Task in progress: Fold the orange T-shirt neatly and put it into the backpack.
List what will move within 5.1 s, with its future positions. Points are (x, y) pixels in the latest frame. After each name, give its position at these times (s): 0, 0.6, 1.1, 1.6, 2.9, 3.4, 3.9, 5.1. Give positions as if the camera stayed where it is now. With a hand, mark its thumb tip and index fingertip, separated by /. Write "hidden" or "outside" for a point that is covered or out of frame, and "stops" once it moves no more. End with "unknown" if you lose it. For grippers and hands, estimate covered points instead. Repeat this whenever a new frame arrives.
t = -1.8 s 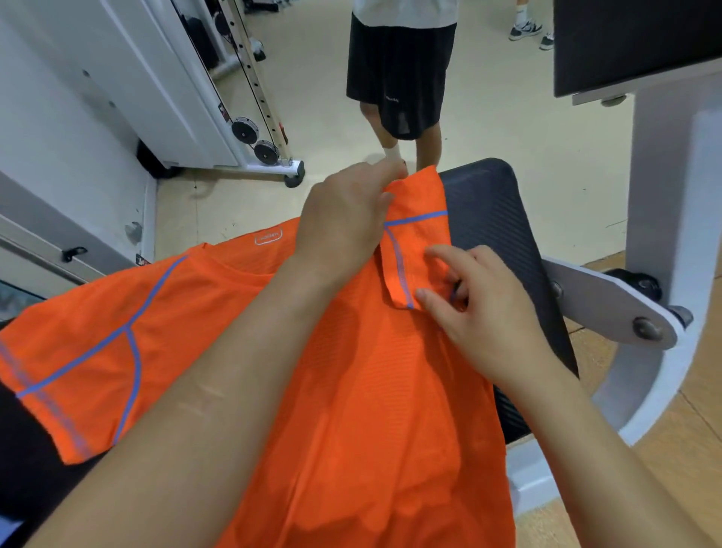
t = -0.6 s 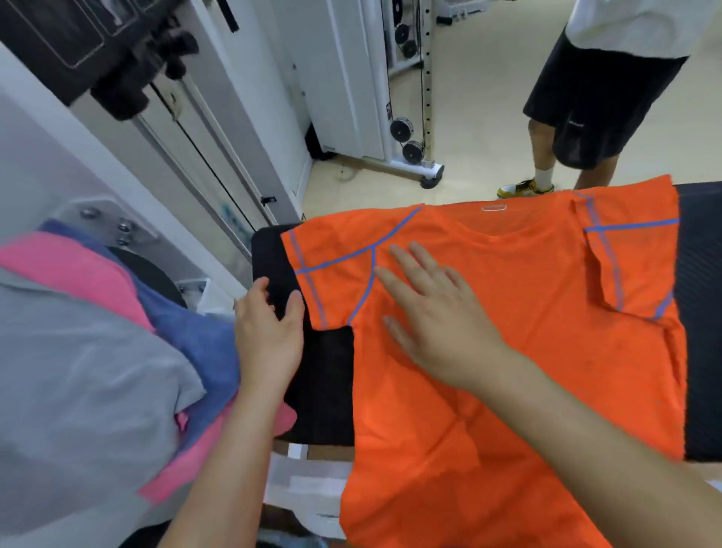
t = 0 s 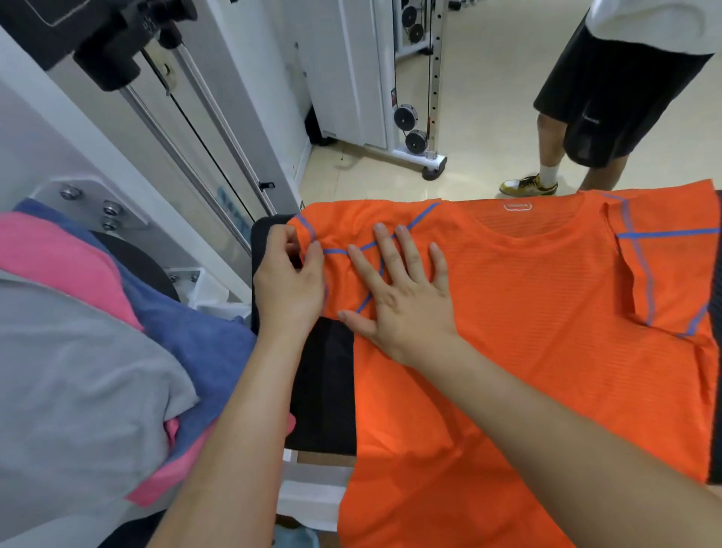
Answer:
orange T-shirt: (541, 407) (513, 419) (507, 403) (507, 403) (501, 411) (495, 411) (502, 428) (540, 402)
left hand: (313, 244)/(308, 242) (418, 246)/(422, 196) (403, 268)/(386, 223) (389, 417)/(397, 408) (379, 545)/(374, 536) outside outside (325, 401)/(328, 414)
right hand: (345, 310)/(359, 246) (438, 242)/(422, 205) (556, 269)/(591, 218) (680, 400)/(686, 368) outside outside outside outside

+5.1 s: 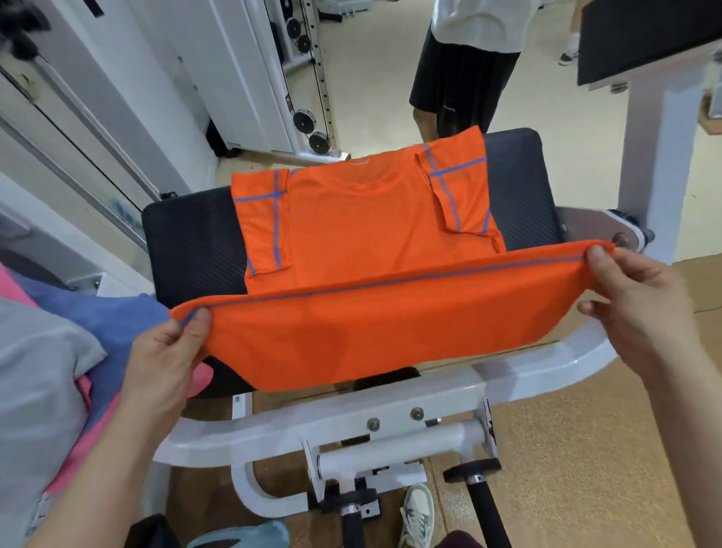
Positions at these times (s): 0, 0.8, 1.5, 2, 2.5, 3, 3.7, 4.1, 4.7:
orange T-shirt: (378, 282) (370, 232) (373, 233) (373, 237) (375, 271) (370, 271) (370, 271) (415, 254) (422, 234)
left hand: (210, 306)/(224, 329) (220, 144)/(215, 183) (269, 297)/(254, 299) (258, 332)/(247, 335) (272, 364)/(264, 295) (259, 323)/(257, 280) (306, 201)/(312, 173) (294, 199)/(288, 192) (335, 200)/(355, 190)
right hand: (588, 245)/(575, 259) (474, 102)/(481, 116) (485, 247)/(502, 247) (508, 281)/(515, 273) (500, 295)/(511, 266) (388, 213)/(394, 175) (341, 236)/(338, 204) (338, 238)/(336, 207) (341, 198)/(330, 204)

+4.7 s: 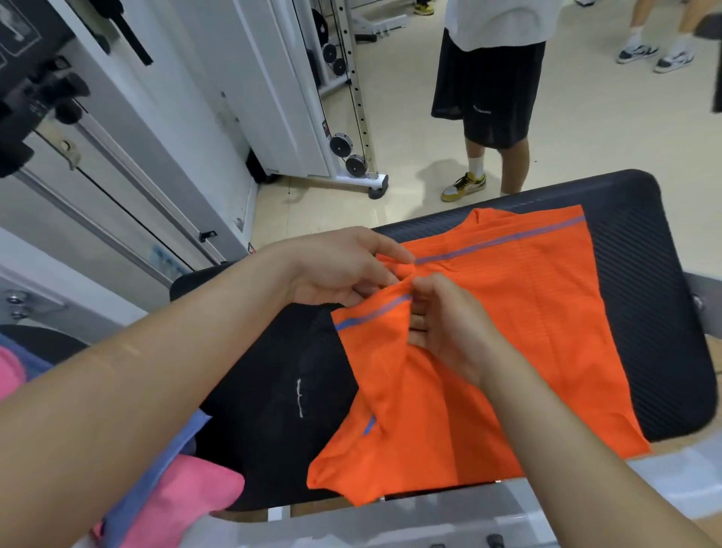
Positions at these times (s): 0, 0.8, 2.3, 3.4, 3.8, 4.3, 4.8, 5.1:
orange T-shirt: (508, 328) (498, 365) (515, 347) (507, 338) (511, 334) (515, 326) (520, 371) (521, 364)
left hand: (392, 286)/(416, 268) (420, 263)/(410, 269) (532, 296)/(542, 248) (494, 476)/(512, 449) (515, 453)/(537, 431) (513, 412)/(509, 423) (494, 409)/(474, 431) (463, 323)/(471, 331)
right hand: (399, 280)/(387, 293) (479, 311)/(475, 287) (585, 392)/(607, 354) (589, 357)/(602, 305) (533, 367)/(519, 309) (590, 455)/(588, 399) (621, 453)/(596, 452) (596, 325)/(585, 327)

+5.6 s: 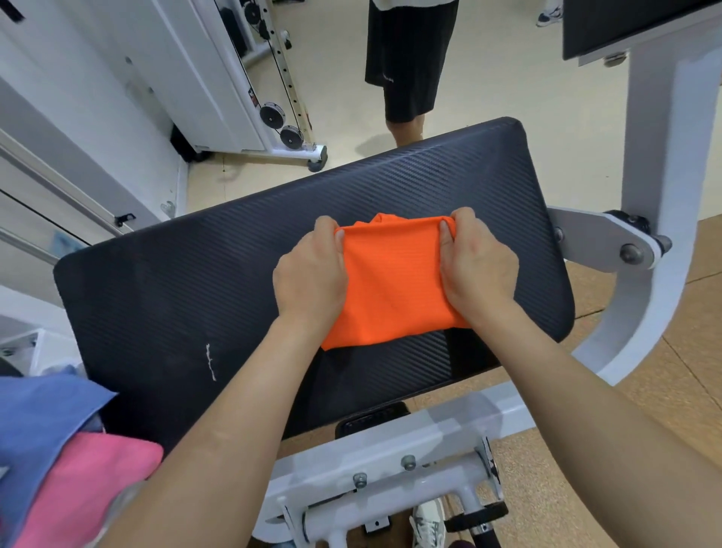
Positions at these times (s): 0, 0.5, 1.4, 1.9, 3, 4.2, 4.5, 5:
orange T-shirt: (390, 282) (390, 277) (392, 272) (392, 272) (348, 308) (320, 345) (315, 350) (338, 345)
left hand: (337, 227)/(327, 237) (332, 226)/(314, 244) (386, 314)/(382, 261) (356, 321)/(360, 296) (297, 307)/(294, 298) (275, 360)/(289, 286) (310, 333)/(315, 320) (340, 288)/(324, 277)
right hand: (444, 219)/(458, 226) (442, 209)/(462, 221) (411, 301)/(412, 245) (411, 331)/(406, 274) (371, 269)/(367, 237) (287, 357)/(274, 339) (306, 358)/(289, 352) (359, 365)/(356, 300)

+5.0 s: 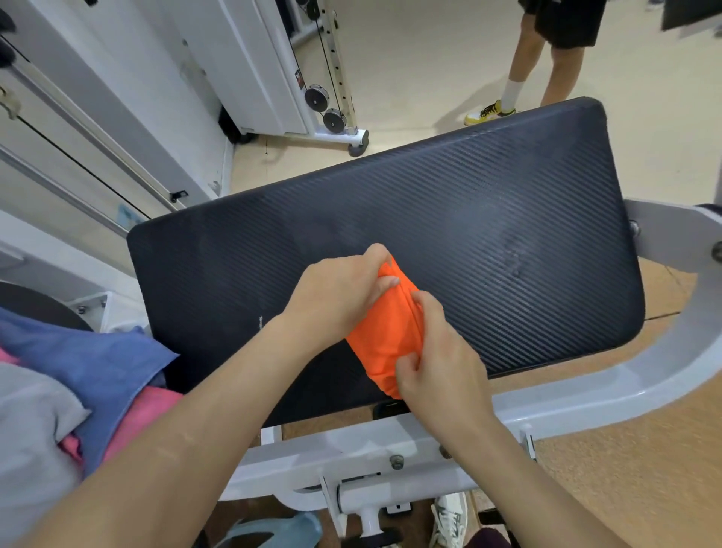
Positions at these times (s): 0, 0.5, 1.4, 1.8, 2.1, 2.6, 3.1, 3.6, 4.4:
orange T-shirt: (390, 328) (397, 326) (400, 327) (372, 384) (276, 447) outside outside outside outside
left hand: (395, 271)/(377, 259) (402, 278)/(369, 274) (324, 385)/(338, 359) (382, 374)/(358, 332) (279, 442)/(248, 401) outside outside outside outside
right hand: (410, 349)/(412, 284) (412, 335)/(427, 303) (421, 310)/(421, 293) (365, 363)/(363, 310) (283, 451)/(259, 390) outside outside outside outside

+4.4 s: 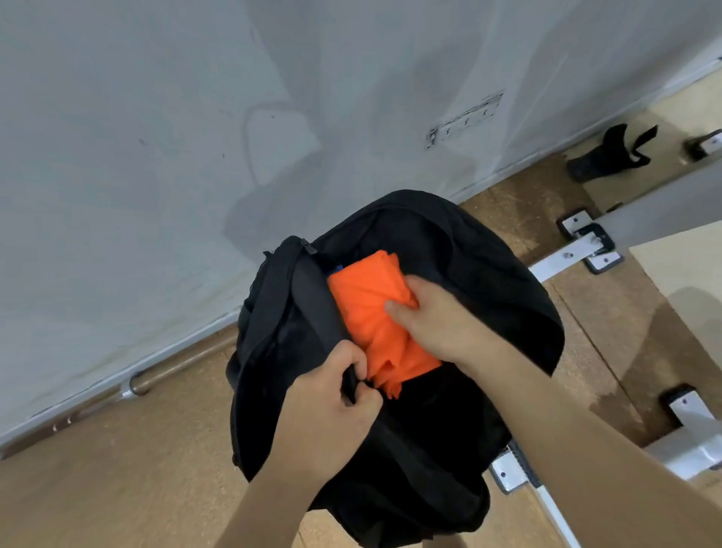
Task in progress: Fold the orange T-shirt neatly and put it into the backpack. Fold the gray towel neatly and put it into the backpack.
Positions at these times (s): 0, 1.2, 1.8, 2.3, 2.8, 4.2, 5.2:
orange T-shirt: (378, 322) (401, 294) (401, 294) (401, 294) (401, 294) (401, 294) hidden
black backpack: (389, 379) (408, 432) (408, 432) (408, 432) (408, 432) (408, 432) hidden
left hand: (365, 391)/(364, 381) (376, 405)/(398, 389) unknown
right hand: (386, 304)/(388, 299) (540, 366)/(504, 351) unknown

